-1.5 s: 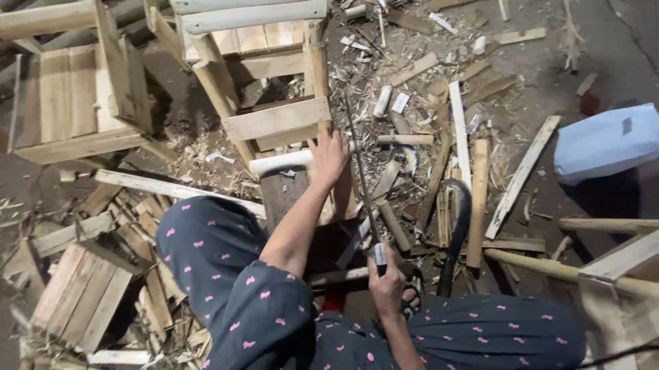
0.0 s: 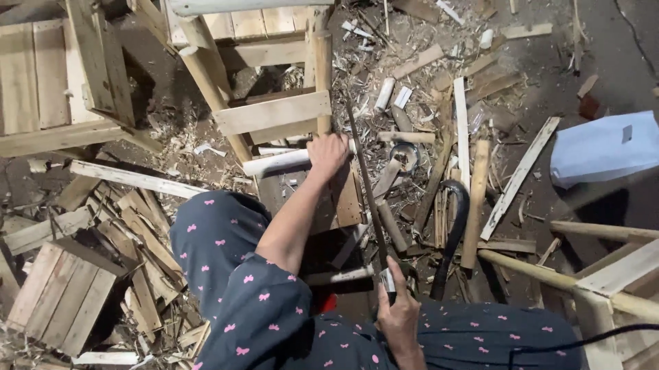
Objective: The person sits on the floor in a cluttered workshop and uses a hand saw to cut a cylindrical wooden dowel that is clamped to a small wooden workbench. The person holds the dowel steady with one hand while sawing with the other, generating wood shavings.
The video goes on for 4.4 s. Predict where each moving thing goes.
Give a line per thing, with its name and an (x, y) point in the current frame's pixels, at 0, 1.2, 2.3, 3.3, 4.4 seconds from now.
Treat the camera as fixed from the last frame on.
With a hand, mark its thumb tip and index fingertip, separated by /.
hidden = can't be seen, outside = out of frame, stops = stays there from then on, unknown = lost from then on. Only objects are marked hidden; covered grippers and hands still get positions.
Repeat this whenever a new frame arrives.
hand saw with white handle: (371, 206) (360, 191) (346, 176) (354, 192) (360, 190)
pale split wooden dowel: (299, 158) (294, 159) (284, 157) (297, 158) (291, 154)
left hand: (340, 131)/(336, 150) (343, 143)/(339, 150) (323, 139)/(309, 149) (329, 146)/(325, 145) (339, 136)/(333, 148)
right hand: (380, 288)/(392, 256) (373, 255)/(379, 221) (352, 241)/(372, 208) (344, 245)/(368, 219) (368, 262)/(382, 233)

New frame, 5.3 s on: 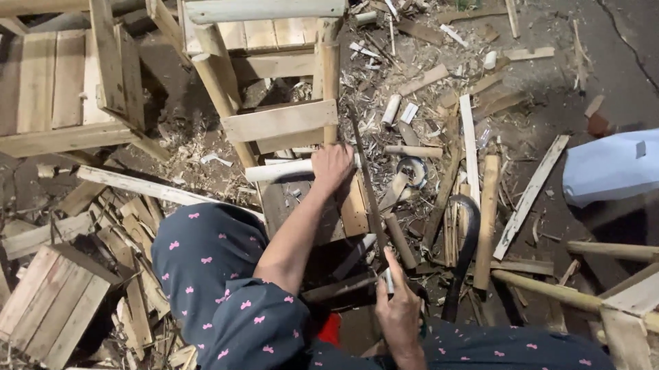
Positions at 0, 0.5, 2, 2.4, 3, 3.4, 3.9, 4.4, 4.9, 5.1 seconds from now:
hand saw with white handle: (371, 202) (369, 202) (364, 195) (364, 195) (376, 197) (379, 199) (382, 198) (404, 210) (387, 183) (378, 184)
left hand: (346, 145)/(338, 161) (346, 147)/(337, 160) (339, 141)/(327, 151) (329, 140)/(319, 149) (341, 149)/(331, 163) (341, 149)/(333, 160) (353, 154)/(338, 146) (351, 162)/(340, 149) (359, 156)/(352, 134) (353, 144)/(336, 159)

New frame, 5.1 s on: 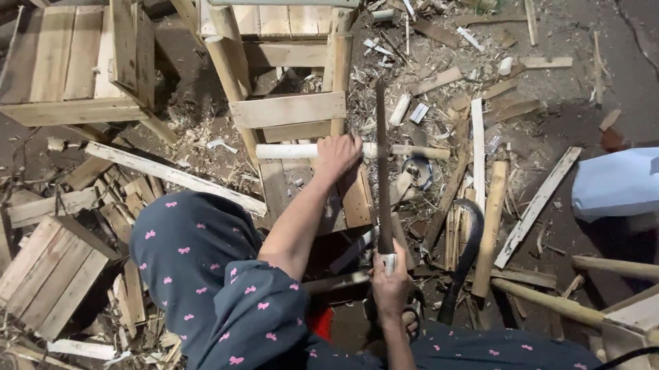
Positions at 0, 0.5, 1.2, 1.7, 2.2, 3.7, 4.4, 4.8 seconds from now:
hand saw with white handle: (384, 180) (378, 179) (377, 176) (379, 193) (372, 190) (364, 164) (366, 154) (362, 155)
pale split wooden dowel: (317, 151) (314, 152) (314, 148) (312, 153) (307, 154) (304, 158) (304, 150) (303, 158)
left hand: (362, 139)/(344, 153) (354, 139)/(348, 154) (358, 135)/(352, 152) (355, 140)/(346, 157) (350, 133)/(342, 153) (350, 140)/(343, 159) (344, 137)/(339, 146) (350, 140)/(344, 158)
right hand: (377, 255)/(389, 240) (369, 254)/(384, 238) (371, 253)/(384, 224) (379, 272)/(393, 238) (369, 276)/(381, 241) (366, 219)/(371, 185) (363, 222)/(371, 187) (365, 209)/(373, 178)

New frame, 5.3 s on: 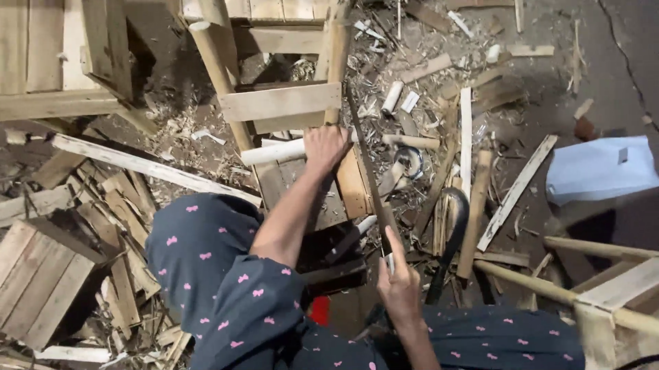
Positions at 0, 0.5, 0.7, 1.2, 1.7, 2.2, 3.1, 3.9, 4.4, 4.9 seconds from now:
hand saw with white handle: (369, 180) (372, 197) (375, 196) (375, 191) (378, 189) (375, 181) (372, 192) (374, 175) (373, 153) (371, 162)
left hand: (339, 126)/(335, 144) (343, 156)/(337, 139) (339, 150)/(342, 142) (336, 149)/(343, 141) (348, 138)/(337, 146) (353, 135)/(343, 148) (359, 137)/(341, 150) (360, 140)/(343, 151) (361, 138)/(344, 152) (355, 141)/(348, 147)
right hand: (385, 260)/(391, 228) (381, 284)/(390, 256) (380, 283)/(391, 255) (379, 268)/(389, 239) (384, 270)/(395, 241) (380, 260)/(389, 232) (377, 266)/(387, 240) (373, 257)/(379, 228) (376, 227)/(384, 203) (379, 236)/(383, 215)

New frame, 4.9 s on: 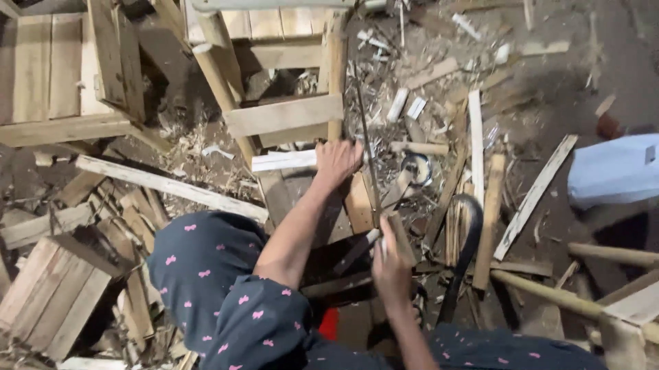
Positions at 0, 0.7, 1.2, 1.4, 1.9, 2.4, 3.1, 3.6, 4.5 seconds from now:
hand saw with white handle: (370, 164) (370, 139) (370, 164) (371, 150) (367, 136) (375, 154) (367, 141) stops
left hand: (357, 143)/(350, 150) (360, 142)/(348, 156) (355, 141)/(347, 155) (356, 139)/(349, 155) (356, 140)/(349, 153) (361, 144)/(352, 156) (355, 141)/(348, 130) (348, 139)/(344, 152) (351, 135)/(342, 151)
right hand: (381, 239)/(384, 218) (375, 222)/(380, 199) (375, 242)/(379, 216) (377, 234)/(386, 209) (371, 218)/(377, 189) (373, 225)/(380, 201) (370, 220)/(376, 193) (377, 223)/(380, 196) (374, 228)/(381, 207)

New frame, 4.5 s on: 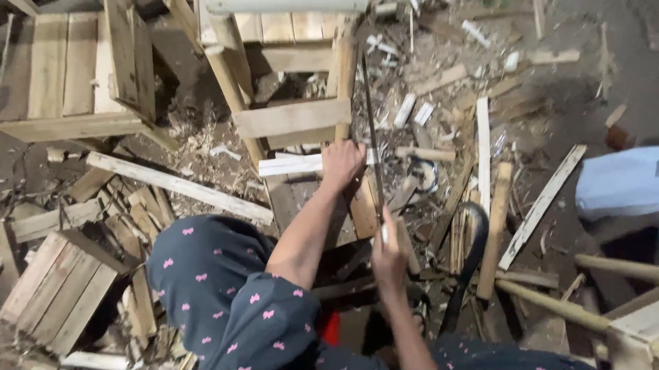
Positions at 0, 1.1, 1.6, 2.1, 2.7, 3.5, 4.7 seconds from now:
hand saw with white handle: (374, 149) (372, 149) (374, 147) (375, 179) (376, 146) (375, 187) (379, 163)
right hand: (378, 235)/(387, 214) (379, 230)/(385, 207) (375, 231)/(383, 205) (379, 261)/(384, 238) (379, 227)/(387, 201) (378, 264)/(391, 243) (381, 246)/(390, 222)

